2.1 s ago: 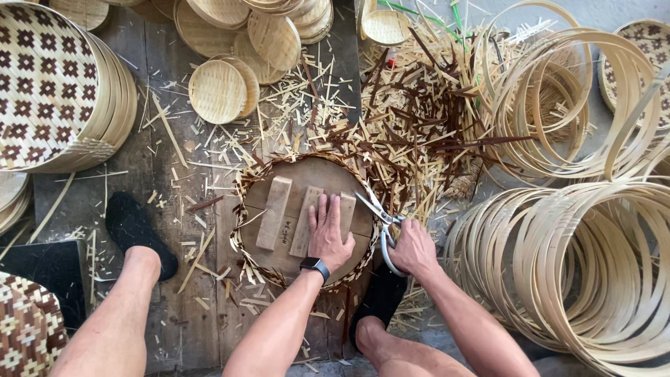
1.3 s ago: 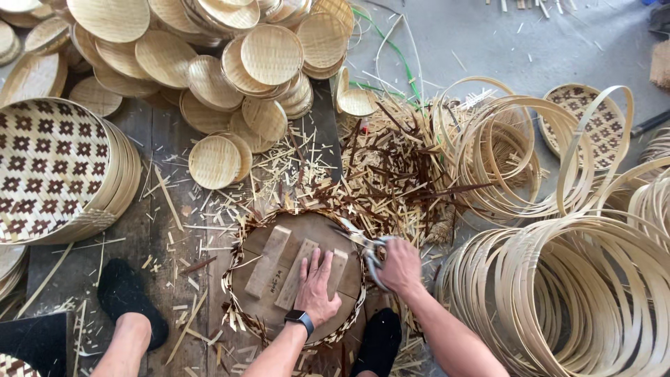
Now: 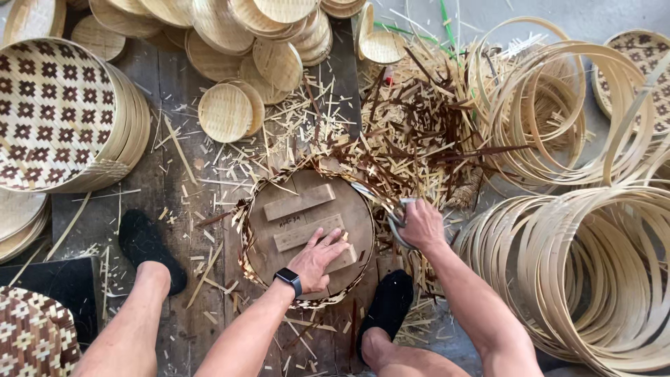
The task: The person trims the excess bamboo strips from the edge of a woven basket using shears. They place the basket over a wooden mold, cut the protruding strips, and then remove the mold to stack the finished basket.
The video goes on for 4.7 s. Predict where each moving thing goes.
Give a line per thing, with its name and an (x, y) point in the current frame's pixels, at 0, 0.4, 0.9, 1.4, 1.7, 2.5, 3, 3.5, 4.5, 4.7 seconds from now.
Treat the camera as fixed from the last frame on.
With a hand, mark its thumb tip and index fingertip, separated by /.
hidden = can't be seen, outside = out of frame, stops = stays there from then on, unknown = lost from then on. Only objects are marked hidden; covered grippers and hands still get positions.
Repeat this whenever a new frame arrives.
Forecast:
metal shears: (394, 212) (389, 206) (383, 213) (391, 230) (401, 224) (378, 208) (378, 204) (376, 208) (382, 217) (380, 205)
left hand: (321, 276)/(347, 244) (306, 276)/(333, 252) (348, 282)/(340, 263) (348, 281)/(341, 261) (350, 281)/(342, 263) (355, 213)/(295, 205) (356, 229)/(301, 204) (356, 247)/(311, 205) (350, 271)/(326, 213) (351, 272)/(327, 214)
right hand: (393, 219)/(410, 209) (403, 212)/(407, 209) (394, 221)/(404, 224) (394, 246)/(410, 243) (398, 236)/(421, 229) (390, 212)/(401, 205) (393, 210)/(397, 206) (378, 214)/(397, 208) (390, 220)/(401, 223) (380, 212)/(398, 199)

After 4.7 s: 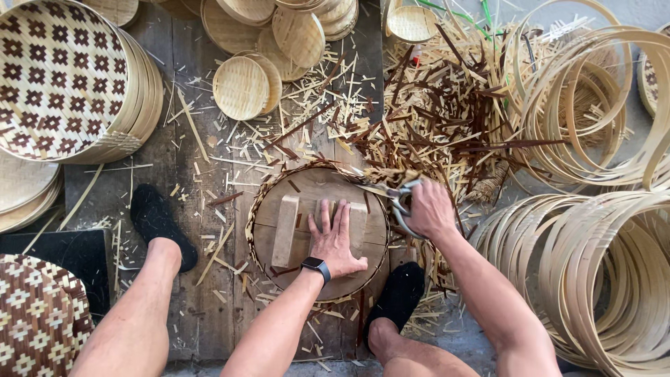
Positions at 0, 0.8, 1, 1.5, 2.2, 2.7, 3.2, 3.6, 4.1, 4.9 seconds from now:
round wooden mold: (319, 232) (318, 230) (320, 230) (317, 227) (320, 222) (317, 219) (322, 224) stops
patterned woven basket: (318, 231) (317, 229) (319, 229) (317, 226) (320, 221) (318, 217) (322, 222) stops
left hand: (363, 263)/(343, 202) (341, 277)/(355, 223) (341, 277)/(360, 229) (325, 277)/(358, 240) (354, 275)/(340, 243) (354, 268)/(338, 248) (350, 272)/(339, 255) (344, 269)/(337, 256) (334, 267)/(324, 260) (305, 253)/(270, 215)
right hand: (398, 203)/(417, 190) (400, 203)/(421, 198) (393, 202)/(415, 186) (401, 195)/(411, 180) (420, 203)/(421, 205) (405, 195)/(413, 192) (414, 213)/(424, 213) (400, 195)/(411, 190) (403, 196)/(415, 187) (402, 206)/(423, 195)

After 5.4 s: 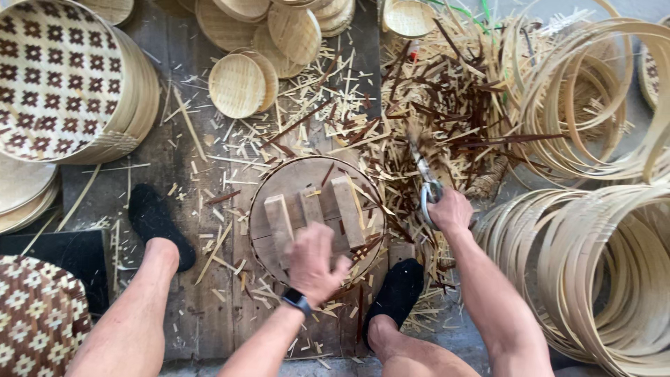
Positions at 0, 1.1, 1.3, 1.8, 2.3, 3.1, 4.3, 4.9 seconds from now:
metal shears: (427, 180) (445, 196) stops
round wooden mold: (317, 221) (317, 221) (317, 221) (324, 228) (323, 217) (321, 200) (385, 235) (353, 198)
patterned woven basket: (317, 221) (327, 227) (329, 226) (325, 228) (323, 217) (321, 200) (320, 180) (259, 184)
left hand: (340, 258)/(324, 236) (364, 175)/(355, 173) (370, 175)/(360, 172) (287, 181)/(279, 176) (260, 221)/(257, 225) (303, 262)/(298, 264) (262, 200)/(266, 173) (160, 153)/(167, 154)
right hand: (423, 199)/(441, 202) (388, 218)/(391, 221) (388, 218)/(392, 222) (399, 220)/(397, 221) (381, 238)/(385, 231) (382, 226)/(384, 225) (425, 261)/(413, 227) (399, 223)/(370, 220)

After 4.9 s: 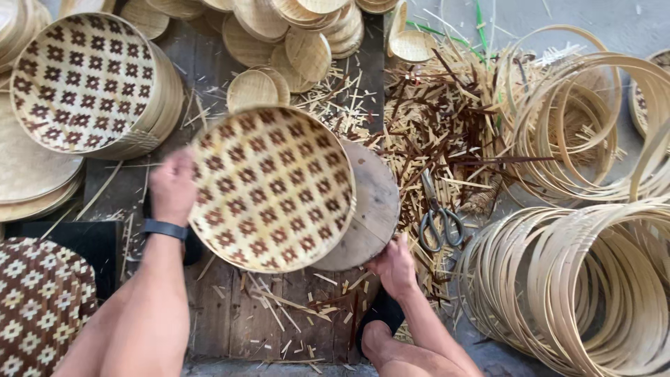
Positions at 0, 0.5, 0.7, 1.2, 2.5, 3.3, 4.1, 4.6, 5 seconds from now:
patterned woven basket: (271, 188) (333, 207) (333, 208) (338, 192) (74, 81) (89, 80) stops
brown patterned woven mat: (31, 309) (31, 309) (31, 309) (31, 309) (31, 309) outside (347, 222) (349, 216) (348, 214)
left hand: (187, 151)/(192, 154) (327, 186)/(324, 184) (395, 260)/(390, 234) (311, 264)/(326, 249) (142, 145)/(116, 117) (103, 337)/(94, 339) (366, 309)/(364, 297) (277, 220)/(272, 212) (279, 228)/(260, 225)
right hand: (401, 235)/(374, 231) (389, 267)/(391, 269) (390, 268)/(392, 272) (398, 264)/(400, 267) (406, 247)/(408, 242) (405, 249)/(405, 245) (435, 227)/(429, 224) (415, 226)/(417, 222) (408, 246)/(413, 242)

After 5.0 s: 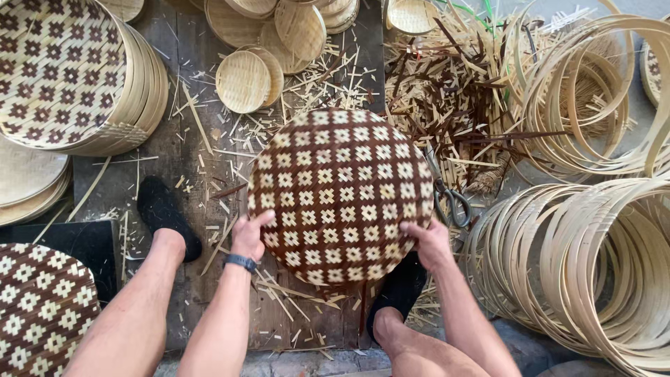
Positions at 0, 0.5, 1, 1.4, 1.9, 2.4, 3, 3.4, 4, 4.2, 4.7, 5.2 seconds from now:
brown patterned woven mat: (340, 196) (328, 203) (327, 198) (326, 193) (327, 191) (334, 180) (336, 194) stops
bamboo hoop: hidden hidden hidden hidden hidden outside outside (397, 114) (361, 261) (369, 306) (367, 279) (375, 270)
left hand: (272, 215)/(253, 213) (265, 218)/(240, 213) (263, 215)/(245, 204) (259, 203)/(226, 176) (325, 270)/(342, 215) (334, 262)/(350, 205) (380, 216)/(357, 182) (251, 139)/(280, 135) (275, 206)/(288, 225) (284, 249)/(297, 266) (270, 234)/(281, 256) (265, 238)/(285, 257)
right hand: (403, 224)/(408, 220) (395, 193)/(398, 190) (392, 186)/(404, 190) (392, 183)/(400, 183) (397, 186)/(403, 185) outside outside (509, 186)/(489, 148) (338, 202)/(349, 155) (295, 255)/(328, 227) (307, 211)/(354, 195) (322, 190)/(369, 176)

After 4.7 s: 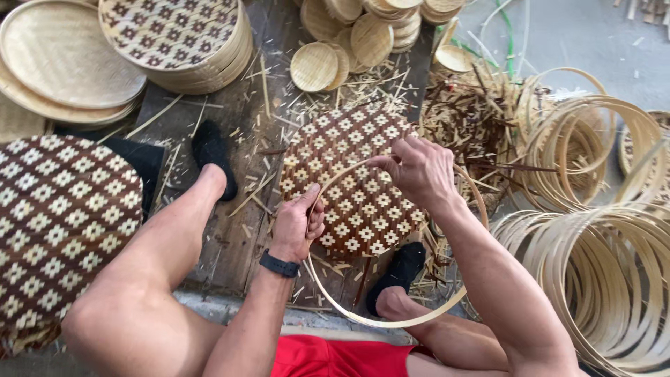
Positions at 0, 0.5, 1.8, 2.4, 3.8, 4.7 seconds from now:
bamboo hoop: (398, 241) (409, 232) (413, 238) (404, 246) (356, 146) (355, 151)
left hand: (315, 188)/(319, 210) (316, 187)/(327, 208) (377, 147)/(375, 173) (361, 146)/(359, 171) (263, 101)/(282, 112) (269, 127)/(279, 134)
right hand: (368, 165)/(406, 166) (389, 149)/(423, 152) (388, 161)/(428, 169) (395, 158)/(423, 174) (392, 222)/(391, 219) (437, 168)/(438, 162)

